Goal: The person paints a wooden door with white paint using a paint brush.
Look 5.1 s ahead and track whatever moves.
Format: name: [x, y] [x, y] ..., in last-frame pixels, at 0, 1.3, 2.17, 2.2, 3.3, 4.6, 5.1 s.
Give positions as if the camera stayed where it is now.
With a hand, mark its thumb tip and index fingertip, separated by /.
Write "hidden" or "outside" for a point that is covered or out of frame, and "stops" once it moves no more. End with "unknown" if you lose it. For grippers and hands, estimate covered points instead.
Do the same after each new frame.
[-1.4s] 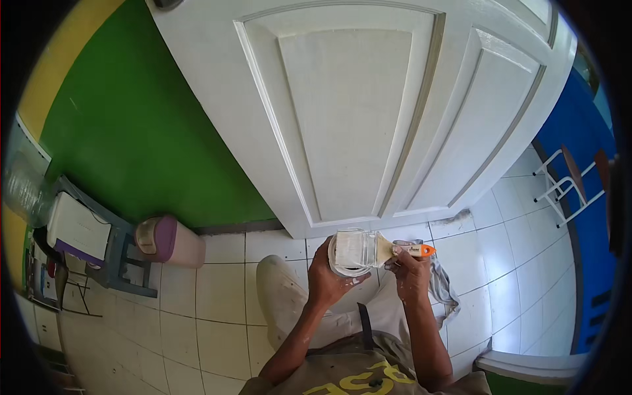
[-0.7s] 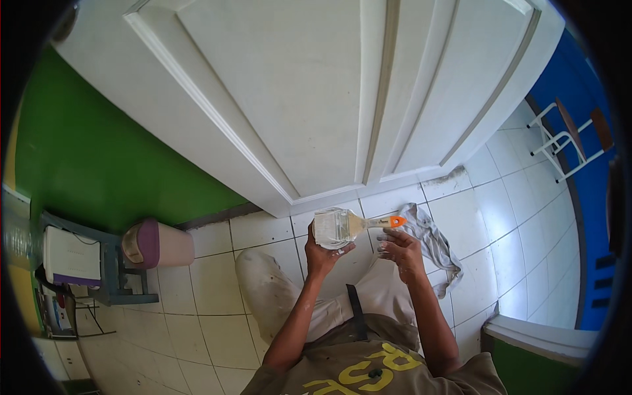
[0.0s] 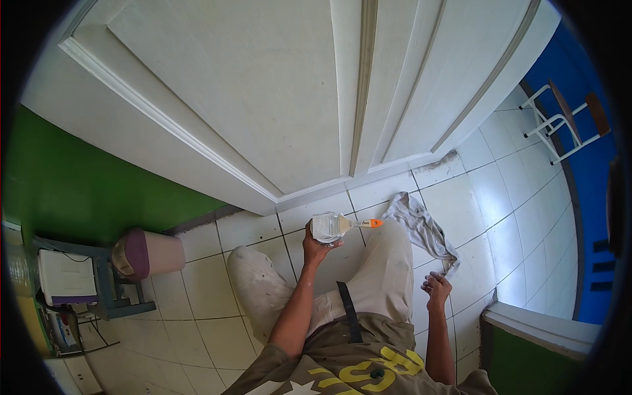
small open paint can: [326, 230] [309, 225] [294, 238] [295, 239] [306, 267] [308, 272] [306, 274]
paint brush with orange-tipped handle: [344, 224] [376, 218] [336, 114] [327, 94] outside [100, 102] outside
left hand: [344, 242]/[318, 219] [326, 245]/[291, 208] [318, 261]/[275, 220] [318, 264]/[275, 222] [328, 291]/[287, 251] [330, 297]/[287, 257] [329, 300]/[285, 258]
right hand: [430, 277]/[430, 274] [386, 213]/[386, 209] [380, 145]/[385, 114] [378, 122]/[383, 91] outside [133, 117]/[94, 117] outside

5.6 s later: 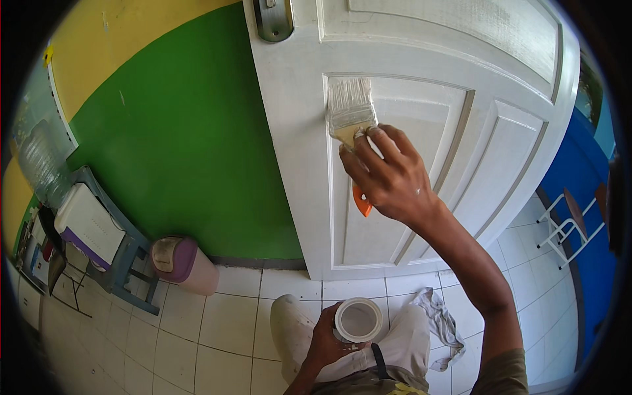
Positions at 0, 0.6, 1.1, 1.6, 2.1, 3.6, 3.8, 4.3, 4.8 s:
small open paint can: [358, 321] [362, 325] [349, 325] [345, 325] [338, 327] [344, 329] [349, 321] [359, 304] [383, 300]
paint brush with orange-tipped handle: [355, 133] [347, 131] [359, 168] [365, 122] [349, 253] [435, 180] [380, 259] [416, 291] [414, 316]
left hand: [370, 344]/[345, 305] [373, 347]/[351, 309] [364, 345]/[337, 310] [361, 346]/[335, 310] [354, 346]/[329, 313] [360, 350]/[338, 316] [362, 343]/[343, 306] [367, 323]/[349, 282] [383, 318]/[380, 276]
right hand: [358, 163]/[348, 149] [353, 161]/[339, 147] [363, 179]/[368, 168] [361, 124]/[362, 109] [349, 267]/[345, 260] [426, 195]/[428, 190] [381, 275]/[378, 269] [430, 305]/[434, 300] [415, 326]/[414, 315]

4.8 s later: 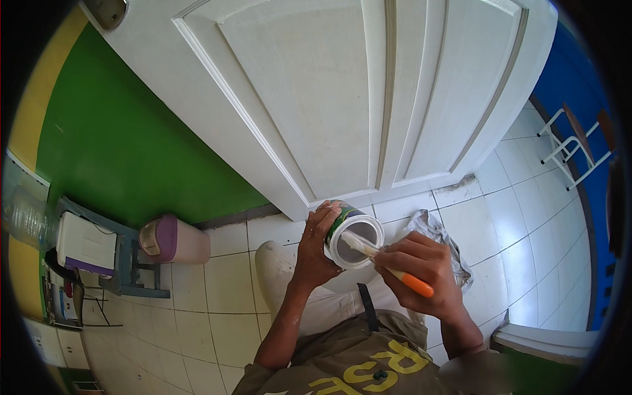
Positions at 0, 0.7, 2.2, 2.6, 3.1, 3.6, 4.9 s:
small open paint can: [353, 237] [358, 241] [346, 193] [329, 139] [305, 207] [312, 229] [323, 219]
paint brush with orange-tipped handle: [380, 259] [378, 250] [399, 180] [396, 82] [395, 139] [399, 125] [424, 25]
left hand: [359, 257]/[340, 210] [364, 263]/[349, 213] [367, 222]/[334, 174] [356, 167]/[316, 128] [324, 232]/[297, 197] [328, 257]/[305, 217] [339, 249]/[317, 200]
right hand: [385, 272]/[378, 259] [388, 258]/[375, 249] [426, 182]/[421, 178] [426, 99]/[429, 94] [406, 147]/[410, 148] [414, 134]/[419, 135] [451, 49]/[453, 42]

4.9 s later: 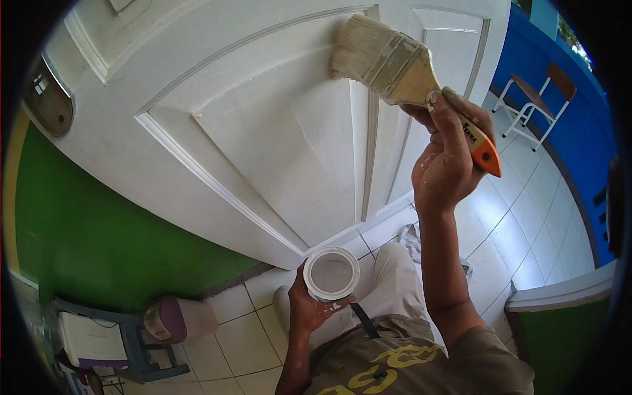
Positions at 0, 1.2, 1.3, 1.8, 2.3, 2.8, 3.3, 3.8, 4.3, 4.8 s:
small open paint can: [331, 275] [330, 312] [329, 315] [335, 300] [321, 289] [334, 285] [343, 287] [343, 287] [350, 287] [352, 282]
paint brush with orange-tipped handle: [413, 82] [351, 238] [346, 221] [348, 197] [394, 276] [354, 304] [360, 293] [361, 298] [361, 289] [368, 283]
left hand: [354, 296]/[320, 259] [356, 326]/[320, 301] [356, 328]/[318, 304] [354, 317]/[311, 288] [336, 301]/[294, 272] [347, 297]/[319, 265] [353, 299]/[325, 265] [354, 301]/[328, 266] [357, 301]/[331, 266] [361, 300]/[333, 266]
right hand: [443, 108]/[441, 97] [359, 250]/[353, 248] [354, 229]/[348, 229] [356, 218]/[352, 218] [413, 290]/[423, 281] [377, 305]/[363, 309] [373, 294]/[363, 296] [371, 294]/[360, 300] [370, 289]/[359, 291] [376, 284]/[365, 287]

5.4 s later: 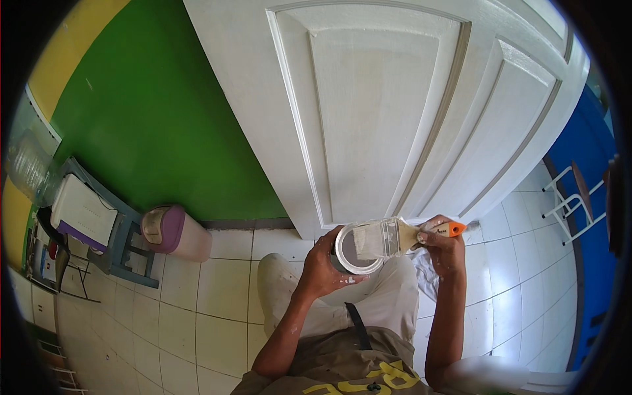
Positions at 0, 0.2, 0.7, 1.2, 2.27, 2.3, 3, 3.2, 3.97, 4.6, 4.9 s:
small open paint can: [355, 251] [361, 242] [360, 179] [336, 205] [323, 260] [324, 261] [324, 262] [322, 263] [321, 261] [334, 264] [340, 263]
paint brush with orange-tipped handle: [403, 237] [404, 232] [423, 144] [374, 154] [375, 72] [367, 79] [399, 58] [384, 50] [472, 40] [471, 134] [466, 87]
left hand: [366, 278]/[346, 227] [368, 271]/[348, 220] [379, 216]/[345, 162] [351, 234]/[325, 190] [336, 288]/[316, 246] [336, 288]/[317, 247] [337, 289]/[318, 248] [334, 289]/[316, 249] [336, 287]/[319, 248] [345, 289]/[330, 251] [351, 290]/[336, 250]
right hand: [421, 237]/[426, 225] [425, 232]/[425, 223] [448, 166]/[447, 149] [374, 187]/[369, 172] [370, 102]/[363, 91] [367, 93]/[361, 82] [403, 62]/[408, 47] [388, 53]/[400, 36] [481, 33]/[482, 23] [470, 134]/[472, 129] [463, 104]/[463, 94]

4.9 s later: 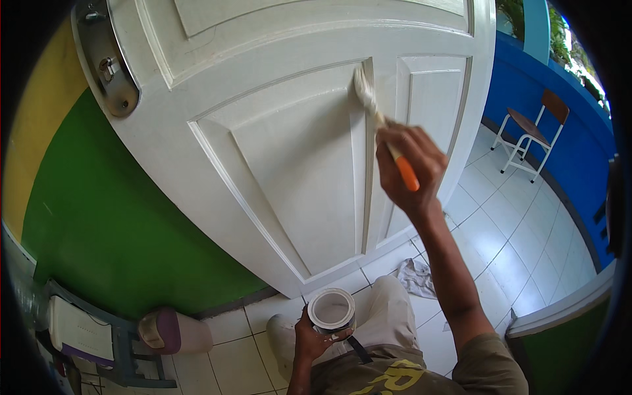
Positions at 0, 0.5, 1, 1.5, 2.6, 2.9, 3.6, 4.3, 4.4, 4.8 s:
small open paint can: [332, 311] [332, 314] [334, 313] [336, 313] [331, 319] [332, 319] [338, 322] [322, 338] [322, 340] [307, 347]
paint brush with orange-tipped handle: [381, 122] [375, 138] [311, 128] [326, 115] [389, 149] [405, 113] [426, 98] [401, 167] [411, 150] [391, 230]
left hand: [352, 329]/[323, 302] [351, 331]/[323, 305] [354, 330]/[326, 303] [358, 331]/[330, 303] [351, 338]/[324, 309] [352, 335]/[325, 308] [358, 339]/[331, 313] [341, 352]/[312, 330] [341, 352]/[311, 331] [330, 360]/[296, 344]
right hand: [383, 139]/[380, 132] [377, 153]/[374, 146] [315, 160]/[324, 163] [329, 153]/[333, 148] [391, 149]/[389, 147] [407, 128]/[412, 121] [438, 116]/[442, 111] [405, 167]/[409, 165] [417, 159]/[422, 155] [397, 240]/[401, 237]

